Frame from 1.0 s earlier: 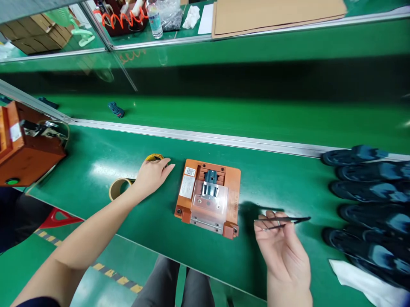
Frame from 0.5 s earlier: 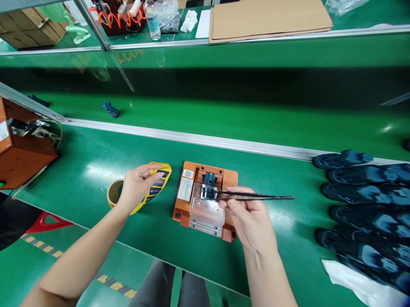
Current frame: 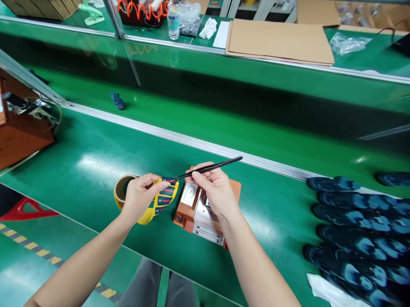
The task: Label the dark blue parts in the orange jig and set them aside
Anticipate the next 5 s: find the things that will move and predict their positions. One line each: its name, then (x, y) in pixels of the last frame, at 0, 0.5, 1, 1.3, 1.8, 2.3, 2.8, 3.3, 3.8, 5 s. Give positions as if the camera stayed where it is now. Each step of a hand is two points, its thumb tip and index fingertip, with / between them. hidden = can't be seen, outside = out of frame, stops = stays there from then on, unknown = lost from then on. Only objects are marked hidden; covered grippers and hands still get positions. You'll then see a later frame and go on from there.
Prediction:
black tweezers: (209, 168) (257, 185) (265, 197) (264, 196) (264, 196) (289, 200) (261, 209) (268, 214) stops
yellow label strip roll: (160, 196) (156, 167) (157, 175) stops
clear hinged jig lid: (208, 218) (208, 218) (208, 218) (208, 218) (208, 218) (208, 218) (211, 272) (202, 252) (201, 253) outside
small black and red label: (169, 181) (210, 193) (219, 203) (220, 202) (219, 202) (218, 202) (218, 202) (216, 202) (214, 204) hidden
left hand: (168, 183)/(163, 184) (185, 171)/(173, 158) (209, 238)/(215, 220) (207, 236)/(215, 221) (207, 234)/(218, 216) (208, 236)/(224, 214) (209, 270)/(215, 280) (199, 239)/(203, 218) (198, 242)/(200, 220) unknown
right hand: (193, 173)/(196, 168) (236, 186)/(237, 185) (245, 198)/(246, 197) (244, 197)/(244, 196) (243, 198)/(244, 196) (267, 197)/(269, 194) (259, 215)/(266, 202) (225, 214)/(213, 203) (208, 208)/(220, 193) unknown

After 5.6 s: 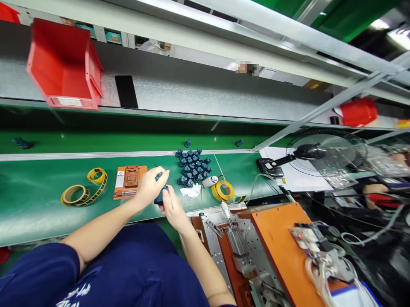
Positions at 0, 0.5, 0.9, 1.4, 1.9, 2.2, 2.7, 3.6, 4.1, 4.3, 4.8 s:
dark blue plastic part: (161, 191) (154, 180) (165, 192) (192, 235) (209, 288) (214, 292) (208, 284) (200, 275) (200, 277) (201, 278) (204, 284)
left hand: (168, 171)/(164, 182) (158, 164)/(163, 162) (168, 199)/(170, 199) (191, 242)/(191, 236) (199, 291)/(202, 273) (201, 294)/(207, 277) (195, 283)/(202, 271) (191, 276)/(198, 265) (190, 276)/(198, 266) (191, 278)/(198, 265) (193, 283)/(199, 268)
right hand: (164, 190)/(158, 193) (149, 190)/(160, 176) (156, 205)/(169, 192) (190, 240)/(201, 227) (205, 282)/(211, 279) (210, 284)/(213, 281) (207, 279)/(207, 274) (199, 269)/(201, 267) (200, 272)/(201, 270) (200, 274)/(201, 271) (202, 278)/(203, 274)

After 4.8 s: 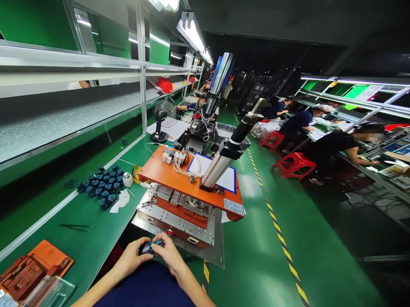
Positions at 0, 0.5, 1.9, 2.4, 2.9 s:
dark blue plastic part: (151, 247) (154, 249) (165, 248) (166, 242) (170, 221)
left hand: (152, 257)/(153, 244) (155, 257)/(156, 244) (164, 256)/(165, 244) (166, 250)/(165, 238) (172, 226)/(170, 216)
right hand: (151, 246)/(154, 242) (154, 247)/(156, 243) (165, 247)/(167, 243) (179, 234)/(178, 232) unknown

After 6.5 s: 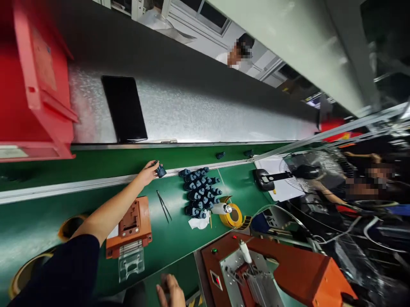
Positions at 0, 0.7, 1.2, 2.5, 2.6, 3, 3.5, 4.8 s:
black tweezers: (163, 206) (163, 206) (163, 206) (169, 212) (166, 215) (125, 221) (121, 220) (147, 207)
yellow label strip roll: (70, 229) (70, 229) (70, 229) (74, 226) (82, 235) (91, 252) (97, 250) (76, 238)
dark blue plastic part: (160, 171) (129, 277) (130, 219) stops
small black and red label: hidden hidden hidden hidden hidden (93, 239) (97, 240) (132, 225)
left hand: (159, 162)/(159, 161) (124, 259)/(135, 265) (115, 287)/(113, 280) (89, 230)/(91, 223) (89, 233)/(90, 224) (88, 244)/(86, 244) (88, 237)/(89, 237) (131, 255)/(134, 241)

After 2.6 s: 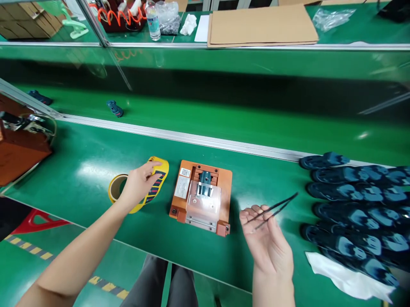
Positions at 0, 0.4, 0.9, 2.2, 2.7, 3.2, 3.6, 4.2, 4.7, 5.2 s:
black tweezers: (272, 211) (206, 177) (201, 172) (242, 176) (241, 178) (306, 203) (263, 216) stops
yellow label strip roll: (154, 178) (157, 198) (162, 199) (149, 176) stops
clear hinged jig lid: (203, 205) (203, 205) (203, 205) (203, 205) (203, 205) (203, 205) (197, 255) (196, 240) (194, 241) (185, 252)
dark blue plastic part: (205, 182) (205, 182) (205, 182) (205, 182) (205, 182) (205, 182) (205, 182) (205, 185) (202, 184) outside
small black and red label: hidden (161, 184) (166, 185) (207, 192) (206, 192) (206, 193) (206, 193) (203, 192) (201, 192) hidden
left hand: (160, 174)/(162, 167) (157, 184)/(155, 183) (159, 176)/(159, 179) (197, 230)/(205, 215) (197, 219)/(210, 201) (208, 215)/(209, 184) (193, 268)/(201, 273) (187, 229)/(190, 210) (185, 228)/(187, 209) unknown
right hand: (269, 212)/(265, 207) (189, 182)/(192, 176) (183, 177)/(187, 174) (223, 182)/(224, 180) (221, 182)/(224, 180) (284, 198)/(284, 192) (241, 211)/(239, 197) (213, 201)/(202, 191) (195, 198)/(210, 186) unknown

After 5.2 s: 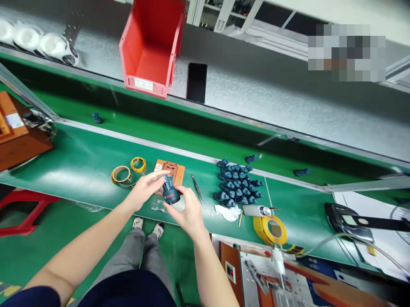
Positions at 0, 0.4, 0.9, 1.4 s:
dark blue plastic part: (170, 190) (207, 234) outside (270, 284)
small black and red label: (170, 195) (191, 222) (256, 305) hidden
left hand: (163, 181)/(168, 173) (207, 218)/(206, 197) (272, 274)/(263, 249) (276, 236)/(254, 244)
right hand: (166, 204)/(173, 189) (200, 225)/(196, 222) (270, 277)/(238, 269) (253, 265)/(233, 251)

